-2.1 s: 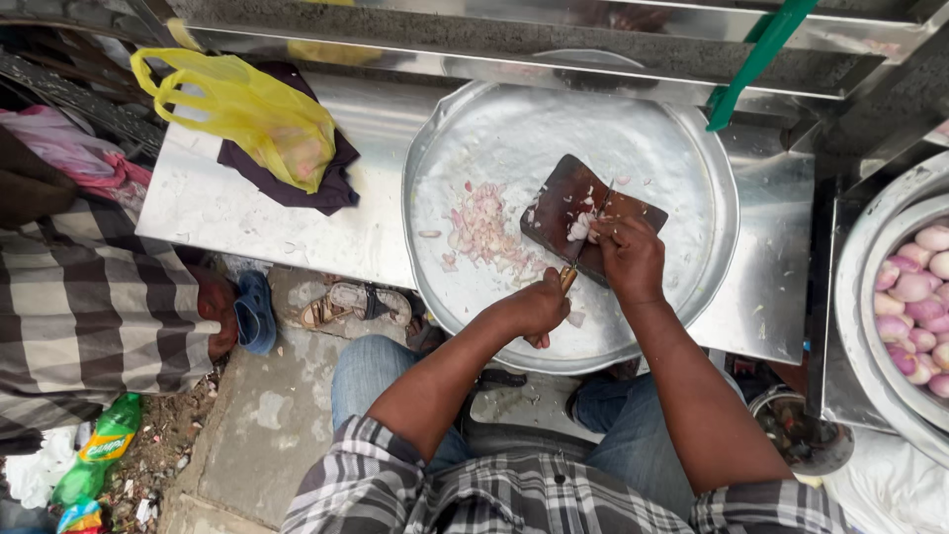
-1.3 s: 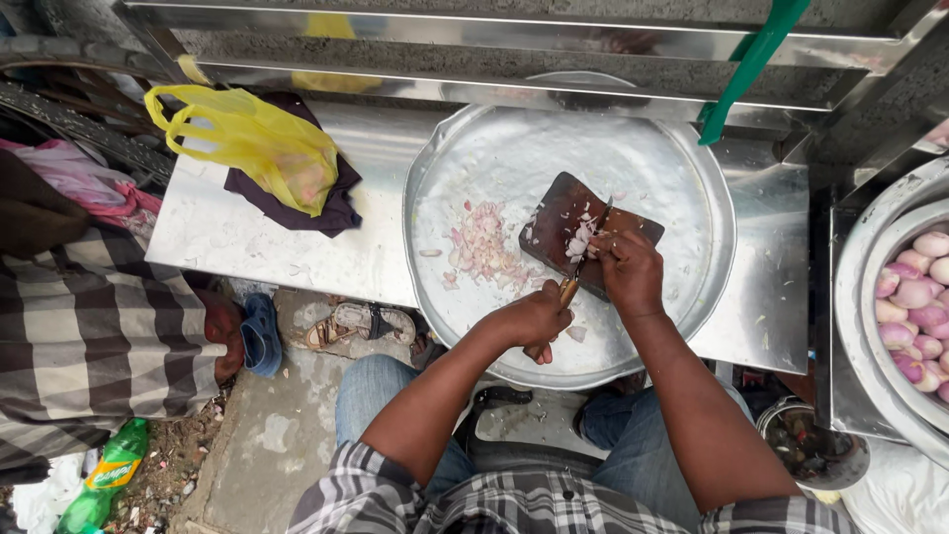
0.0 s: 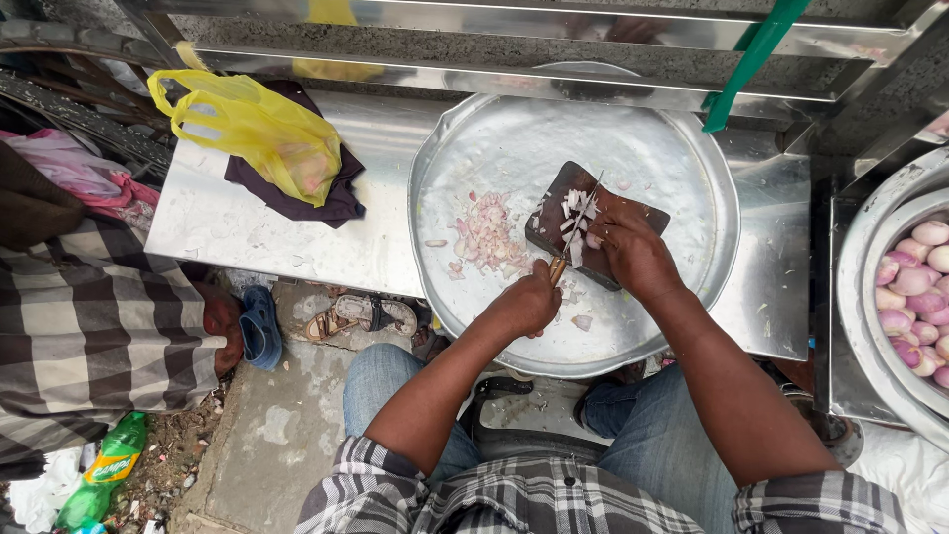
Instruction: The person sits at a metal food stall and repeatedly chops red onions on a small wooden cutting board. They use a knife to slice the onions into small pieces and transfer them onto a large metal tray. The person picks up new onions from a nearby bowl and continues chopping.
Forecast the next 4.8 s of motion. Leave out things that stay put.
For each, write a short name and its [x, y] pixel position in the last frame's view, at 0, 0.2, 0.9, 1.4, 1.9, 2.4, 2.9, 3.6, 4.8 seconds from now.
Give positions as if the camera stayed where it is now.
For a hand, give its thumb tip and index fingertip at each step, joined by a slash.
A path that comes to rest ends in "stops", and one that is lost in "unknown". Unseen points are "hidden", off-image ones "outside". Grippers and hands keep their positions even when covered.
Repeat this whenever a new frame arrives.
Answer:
wooden-handled knife: [572, 237] [578, 239] [583, 249] [585, 250] [586, 255] [581, 237] [583, 236] [520, 248] [535, 272]
partly chopped red onion: [590, 223] [591, 224] [588, 227] [591, 226] [589, 227] [585, 227] [575, 224] [505, 243] hidden
left hand: [561, 288]/[543, 285] [567, 292]/[549, 287] [573, 304]/[554, 295] [576, 306]/[557, 300] [581, 311]/[565, 306] [566, 290]/[549, 286] [574, 290]/[554, 285] [515, 303]/[496, 294] [523, 327]/[501, 325]
right hand: [602, 243]/[590, 233] [598, 243]/[591, 230] [600, 246]/[593, 241] [603, 247]/[595, 239] [601, 247]/[594, 239] [602, 245]/[599, 235] [622, 227]/[622, 221] [617, 226]/[618, 220] [893, 336]/[918, 320]

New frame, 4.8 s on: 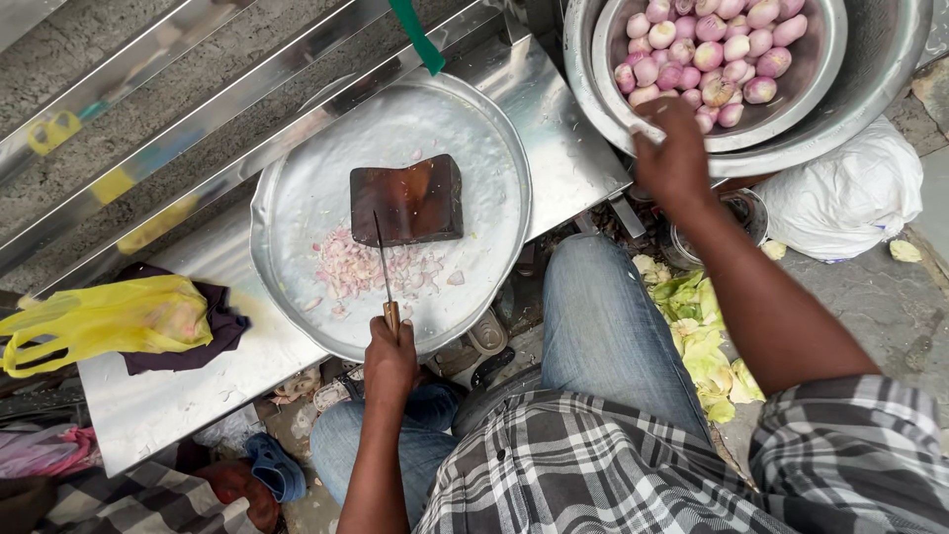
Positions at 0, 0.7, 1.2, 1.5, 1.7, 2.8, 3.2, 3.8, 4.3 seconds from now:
wooden-handled knife: [385, 276] [380, 303] [422, 259] [393, 277] [389, 288] [403, 221] [407, 221] [410, 225] [401, 220]
peeled red onion: hidden hidden [601, 29] [424, 216] [411, 213] [412, 209] [404, 204] stops
left hand: [406, 324]/[392, 335] [408, 349]/[392, 354] [442, 306]/[429, 309] [419, 322]/[414, 327] [413, 334]/[407, 337] [417, 263]/[412, 277] [433, 260]/[425, 269] [429, 261]/[421, 270] [423, 252]/[417, 264]
right hand: [639, 136]/[640, 114] outside [603, 42]/[609, 10] [437, 229]/[425, 200] [419, 227]/[402, 200] [415, 207]/[403, 198] stops

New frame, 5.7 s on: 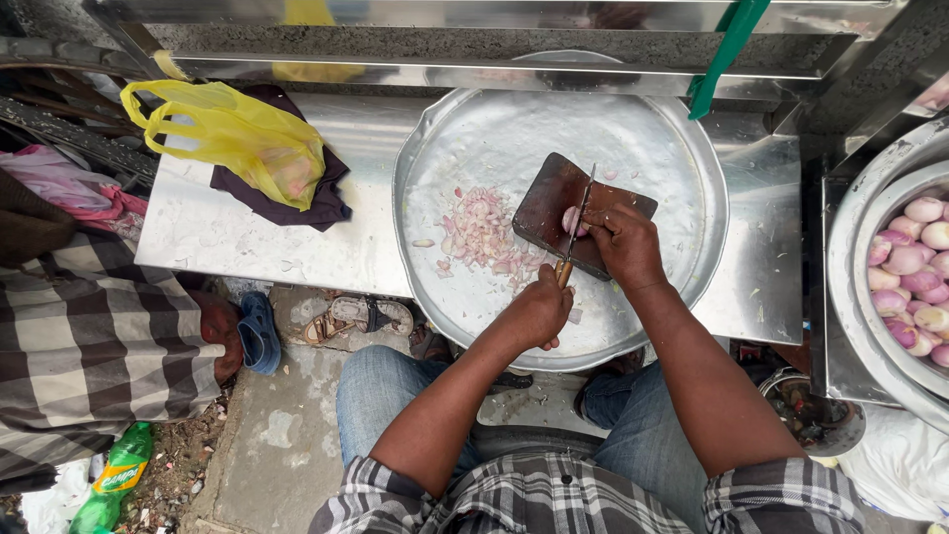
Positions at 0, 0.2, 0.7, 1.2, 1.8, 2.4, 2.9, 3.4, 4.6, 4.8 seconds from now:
wooden-handled knife: [572, 237] [577, 242] [553, 233] [560, 235] [564, 228] [567, 227] [567, 228] [567, 226] [570, 235] [568, 252]
left hand: [572, 289]/[552, 291] [577, 287]/[556, 285] [556, 285]/[537, 285] [562, 282]/[544, 282] [566, 271]/[549, 268] [570, 273]/[554, 276] [569, 274]/[553, 273] [569, 273]/[555, 269] [557, 288]/[541, 282] [557, 296]/[545, 286]

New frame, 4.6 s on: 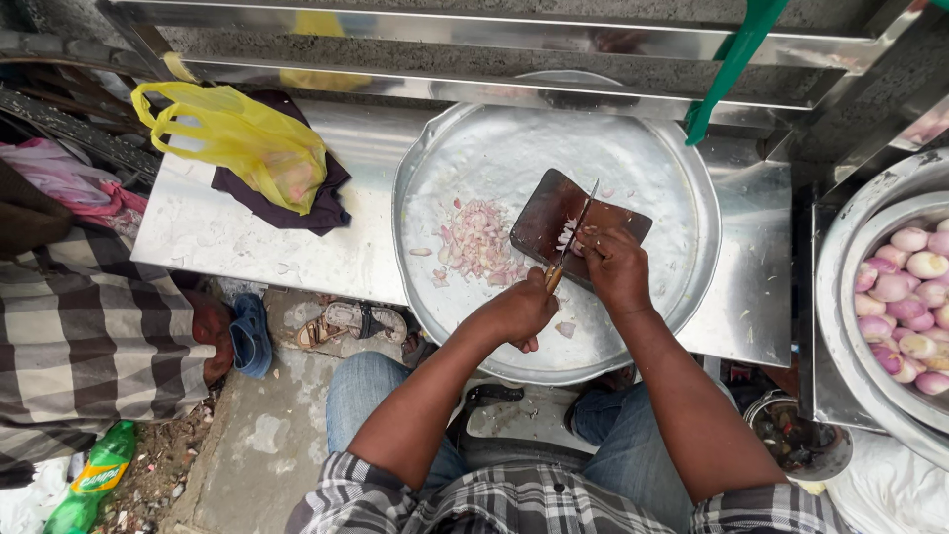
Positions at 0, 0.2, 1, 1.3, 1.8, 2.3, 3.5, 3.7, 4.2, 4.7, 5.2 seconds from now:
left hand: [554, 297]/[538, 292] [554, 306]/[542, 295] [558, 310]/[544, 303] [561, 312]/[546, 305] [563, 313]/[549, 303] [572, 315]/[557, 308] [555, 298]/[537, 296] [559, 307]/[540, 305] [562, 308]/[545, 303] stops

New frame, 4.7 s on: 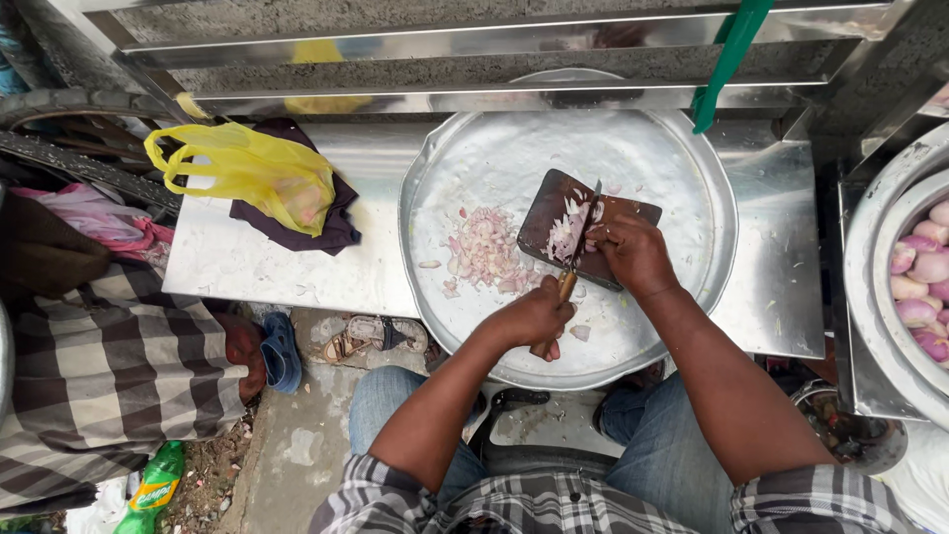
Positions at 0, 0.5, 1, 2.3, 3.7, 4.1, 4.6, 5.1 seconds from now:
wooden-handled knife: [578, 252] [582, 254] [583, 249] [579, 242] [538, 244] [517, 279] [529, 257] [519, 276]
peeled red onion: [574, 230] [575, 230] [569, 224] [565, 225] [529, 223] [491, 241] stops
left hand: [573, 301]/[556, 298] [576, 304]/[560, 299] [585, 307]/[571, 301] [576, 297]/[556, 290] [534, 298]/[514, 287] [520, 334]/[499, 326] [535, 315]/[513, 312] [519, 332]/[500, 333]
right hand: [597, 234]/[589, 227] [599, 233]/[590, 226] [596, 232]/[588, 225] [592, 237]/[586, 227] [613, 211]/[615, 203] [603, 222]/[585, 209] [593, 299]/[570, 279] outside

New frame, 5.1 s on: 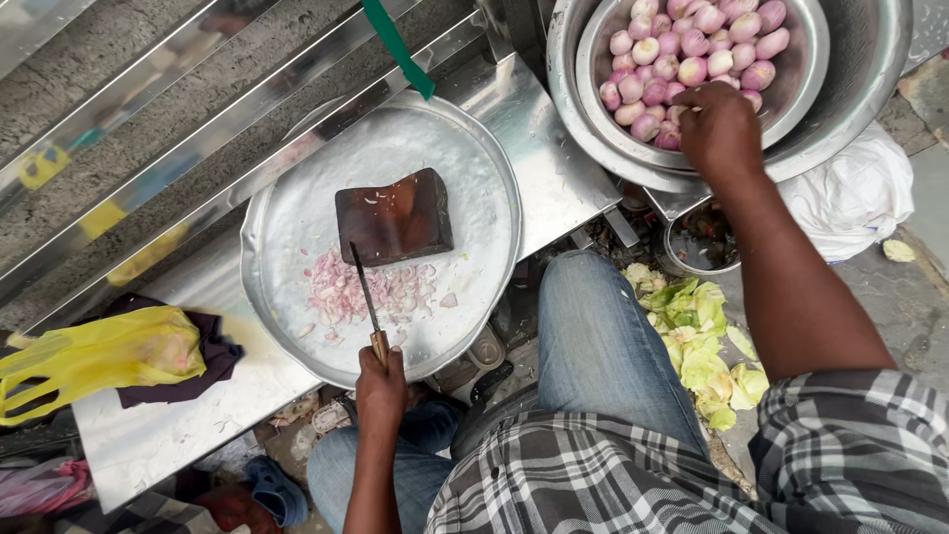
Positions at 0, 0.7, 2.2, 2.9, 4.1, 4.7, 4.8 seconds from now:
wooden-handled knife: [369, 307] [391, 295] [381, 260] [387, 250] [385, 244] stops
peeled red onion: hidden [605, 131] [388, 231] [391, 233] [383, 229] stops
left hand: [396, 352]/[386, 362] [414, 336]/[402, 341] [401, 294]/[400, 306] [404, 295]/[396, 302] [409, 282]/[402, 292] [407, 278]/[398, 283] [406, 277]/[397, 282]
right hand: [682, 113]/[675, 96] [601, 146]/[615, 106] [388, 228]/[386, 220] [396, 229]/[384, 225] [390, 228]/[371, 214] [395, 229]/[366, 223] [393, 228]/[360, 216]

